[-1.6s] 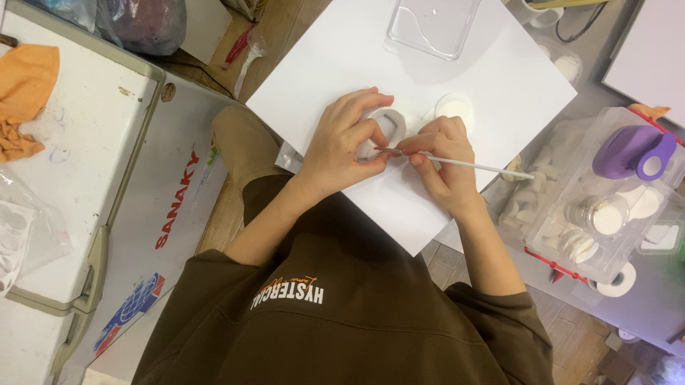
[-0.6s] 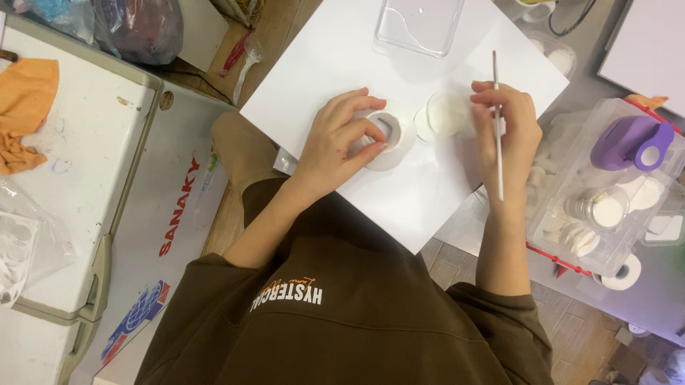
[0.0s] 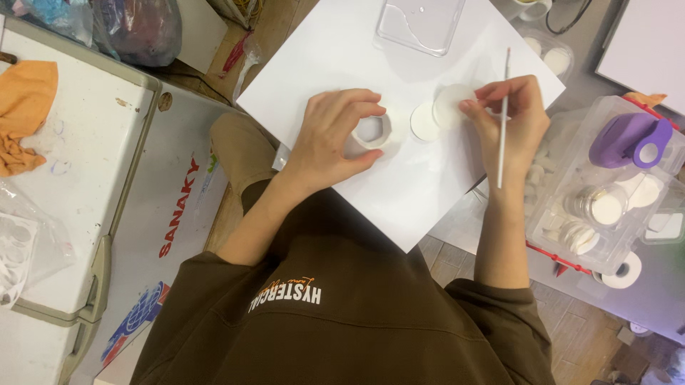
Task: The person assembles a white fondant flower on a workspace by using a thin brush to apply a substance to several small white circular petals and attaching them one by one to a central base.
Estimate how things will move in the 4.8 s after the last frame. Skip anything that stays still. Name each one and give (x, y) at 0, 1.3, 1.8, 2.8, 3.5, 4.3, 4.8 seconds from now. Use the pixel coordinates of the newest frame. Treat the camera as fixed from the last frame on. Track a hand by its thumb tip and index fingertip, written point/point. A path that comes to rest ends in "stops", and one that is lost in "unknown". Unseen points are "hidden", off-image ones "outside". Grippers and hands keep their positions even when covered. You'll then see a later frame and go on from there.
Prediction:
thin white brush: (504, 118) (421, 142) (418, 146) (488, 40) (476, 35) (444, 164) (450, 160)
white round fondant petal: (455, 106) (371, 154) (372, 153) hidden hidden hidden hidden
left hand: (380, 156)/(382, 111) (360, 145)/(346, 155) (365, 143)/(355, 142) (372, 146)/(361, 148) (378, 147)/(364, 140) (373, 146)/(365, 135) (376, 145)/(365, 134)
right hand: (465, 100)/(493, 98) (383, 134)/(413, 125) (383, 137)/(409, 132) (462, 2)/(442, 22) (444, 33)/(453, 38) (395, 146)/(405, 151) (400, 141)/(411, 147)

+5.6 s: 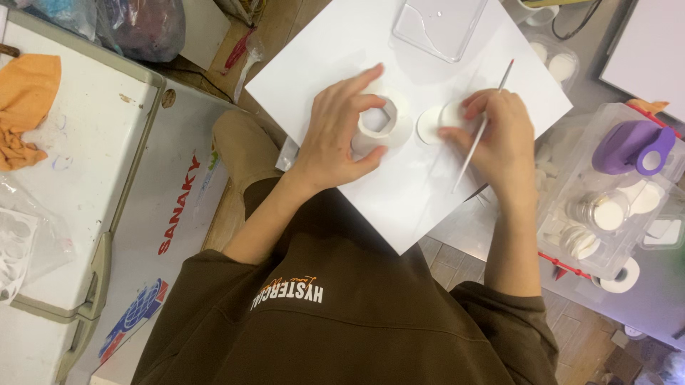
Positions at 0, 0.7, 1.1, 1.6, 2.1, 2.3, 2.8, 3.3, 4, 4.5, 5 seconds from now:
thin white brush: (484, 125) (507, 123) (504, 125) (537, 137) (412, 154) (408, 151) (436, 151) (430, 147) (428, 146) (424, 142) (486, 87)
white round fondant petal: (459, 118) (479, 120) (485, 124) (507, 125) (385, 155) (383, 154) (383, 147) (381, 145) (383, 146) (386, 141) hidden
left hand: (380, 148)/(380, 103) (355, 139)/(350, 103) (377, 150)/(365, 111) (371, 147)/(362, 114) (372, 150)/(356, 152) (372, 146)/(354, 152) (371, 138)/(353, 149) (369, 137)/(353, 148) (376, 138)/(361, 138) (387, 142)/(376, 134) (379, 142)/(372, 139)
right hand: (442, 128)/(471, 113) (475, 121)/(501, 105) (483, 117)/(506, 115) (494, 123)/(518, 120) (380, 161)/(408, 146) (379, 160)/(404, 144) (401, 133)/(431, 143) (398, 127)/(427, 141) (395, 128)/(425, 140) (401, 140)/(411, 144) (454, 82)/(439, 69)

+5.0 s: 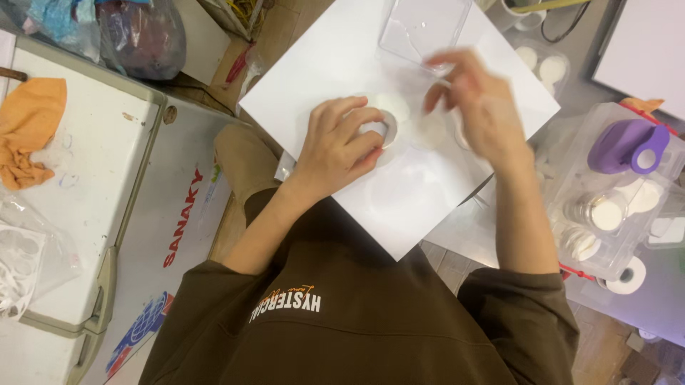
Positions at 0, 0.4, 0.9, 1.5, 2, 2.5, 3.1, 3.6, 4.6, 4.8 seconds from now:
thin white brush: (482, 94) (466, 13) (464, 154) (451, 153) (466, 149) (472, 151) (524, 107) (559, 107) (416, 143) (417, 143)
white fondant flower base: (379, 127) (383, 129) (375, 130) (378, 129) (380, 126) (381, 126) (386, 133) (383, 133) (367, 120) (368, 120)
white round fondant petal: (481, 120) (481, 120) (481, 120) (481, 120) (481, 120) (481, 120) (485, 123) (505, 114) (362, 153) (363, 152)
left hand: (379, 149)/(371, 146) (379, 155)/(370, 151) (380, 158)/(366, 150) (379, 158)/(371, 147) (382, 155)/(372, 145) (383, 156)/(372, 145) (384, 148)/(377, 151) (390, 160)/(383, 117) (353, 140)/(341, 144) (354, 142)/(343, 144)
right hand: (450, 90)/(435, 77) (436, 6)/(444, 22) (429, 148)/(441, 147) (409, 148)/(424, 149) (421, 146)/(438, 145) (428, 146)/(442, 144) (485, 120)/(511, 108) (521, 109)/(549, 109) (382, 142)/(409, 150) (382, 141)/(410, 148)

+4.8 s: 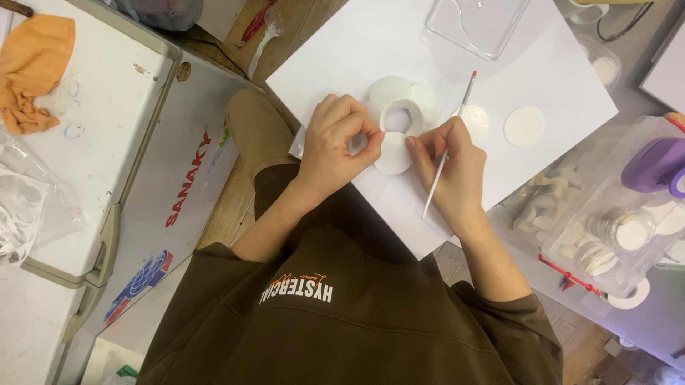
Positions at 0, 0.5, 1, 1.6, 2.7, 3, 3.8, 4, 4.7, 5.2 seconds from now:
thin white brush: (448, 145) (446, 145) (442, 145) (441, 143) (523, 30) (515, 123) (511, 140) (475, 154) (487, 146) (568, 127)
white fondant flower base: (400, 117) (397, 117) (396, 118) (399, 115) (396, 121) (395, 122) (393, 121) (395, 120) (397, 120) (391, 132)
left hand: (381, 137)/(368, 138) (378, 142)/(367, 142) (379, 144)/(367, 143) (398, 143)/(390, 136) (390, 149)/(383, 148) (391, 149)/(384, 146) (392, 149)/(381, 146) (391, 148)/(382, 145) (392, 147)/(382, 144) (401, 163)/(373, 151)
right hand: (410, 138)/(440, 150) (407, 142)/(435, 152) (405, 142)/(434, 151) (416, 152)/(423, 158) (489, 14)/(484, 31) (482, 118)/(480, 123) (461, 131)/(455, 135) (431, 145)/(425, 145) (443, 140)/(436, 145) (515, 130)/(553, 117)

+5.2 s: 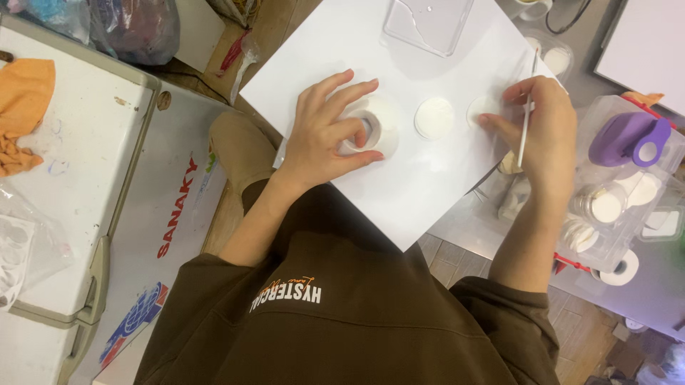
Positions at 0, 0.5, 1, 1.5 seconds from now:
thin white brush: (529, 107) (535, 113) (562, 126) (517, 129)
white round fondant petal: (486, 113) (488, 112) (503, 106) (486, 101)
left hand: (378, 157)/(350, 148) (368, 153)/(355, 110) (377, 165)/(376, 102) (403, 140)/(409, 104)
right hand: (481, 115)/(513, 99) (496, 111)/(525, 105) (524, 109)/(551, 115) (489, 110)/(510, 118)

